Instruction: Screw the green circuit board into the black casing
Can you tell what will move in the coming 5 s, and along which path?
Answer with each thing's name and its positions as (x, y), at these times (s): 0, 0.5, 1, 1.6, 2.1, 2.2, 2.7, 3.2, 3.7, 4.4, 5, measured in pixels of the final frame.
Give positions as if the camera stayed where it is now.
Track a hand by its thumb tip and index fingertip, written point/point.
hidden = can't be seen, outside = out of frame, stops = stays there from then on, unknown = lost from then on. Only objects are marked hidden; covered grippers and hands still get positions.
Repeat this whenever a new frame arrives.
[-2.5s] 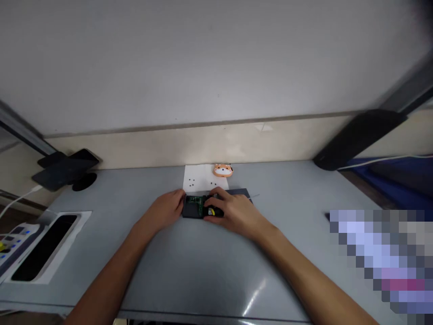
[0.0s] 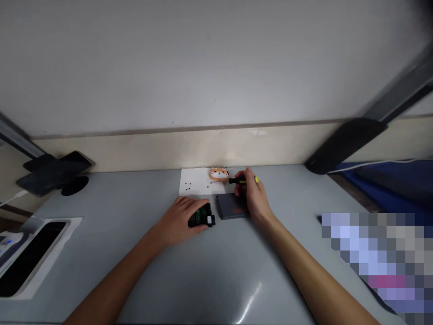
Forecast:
black and yellow screwdriver: (237, 181) (231, 190) (230, 190) (230, 192) (232, 193) (231, 194) (224, 196) (222, 196) (222, 196) (220, 197) (215, 193)
small black screw: (212, 183) (197, 197) (196, 198) (196, 199) (205, 208) (206, 209) hidden hidden hidden hidden hidden
left hand: (206, 226)/(210, 203) (198, 203)/(197, 204) (194, 201)/(196, 199) (193, 200)/(195, 200) (202, 209)/(204, 212) (204, 214)/(207, 208) (203, 225)/(209, 203) (203, 224)/(210, 204) (204, 223)/(209, 204) (205, 223)/(210, 204) (205, 225)/(209, 208)
right hand: (249, 168)/(236, 178) (241, 174)/(228, 186) (239, 175)/(227, 187) (238, 176)/(228, 190) (239, 183)/(237, 182) (237, 185)/(235, 184) (224, 189)/(225, 189) (222, 190)/(223, 189) (222, 190)/(223, 189) (220, 192)/(217, 193) (207, 187)/(213, 195)

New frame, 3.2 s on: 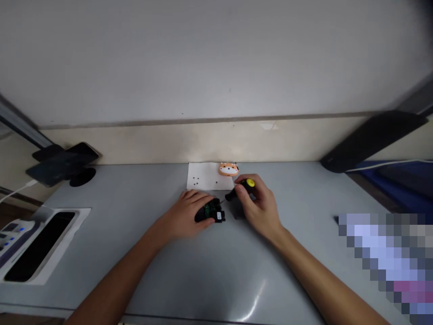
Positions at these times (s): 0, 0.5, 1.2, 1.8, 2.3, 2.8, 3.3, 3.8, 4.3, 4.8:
black and yellow screwdriver: (235, 192) (235, 192) (233, 193) (228, 189) (227, 185) (234, 190) (232, 190) (236, 192) (233, 189) (230, 189)
left hand: (213, 220)/(220, 200) (213, 219)/(219, 200) (214, 219)/(220, 200) (214, 221)/(219, 204) (214, 221)/(219, 203) (214, 220)/(216, 212) stops
right hand: (236, 186)/(236, 185) (235, 186)/(236, 185) (234, 189)/(229, 190) (219, 182)/(227, 191) (232, 173)/(216, 179) (234, 171)/(228, 177) (243, 170)/(235, 183) (239, 169)/(240, 179) (240, 172)/(240, 183) (237, 175)/(231, 183)

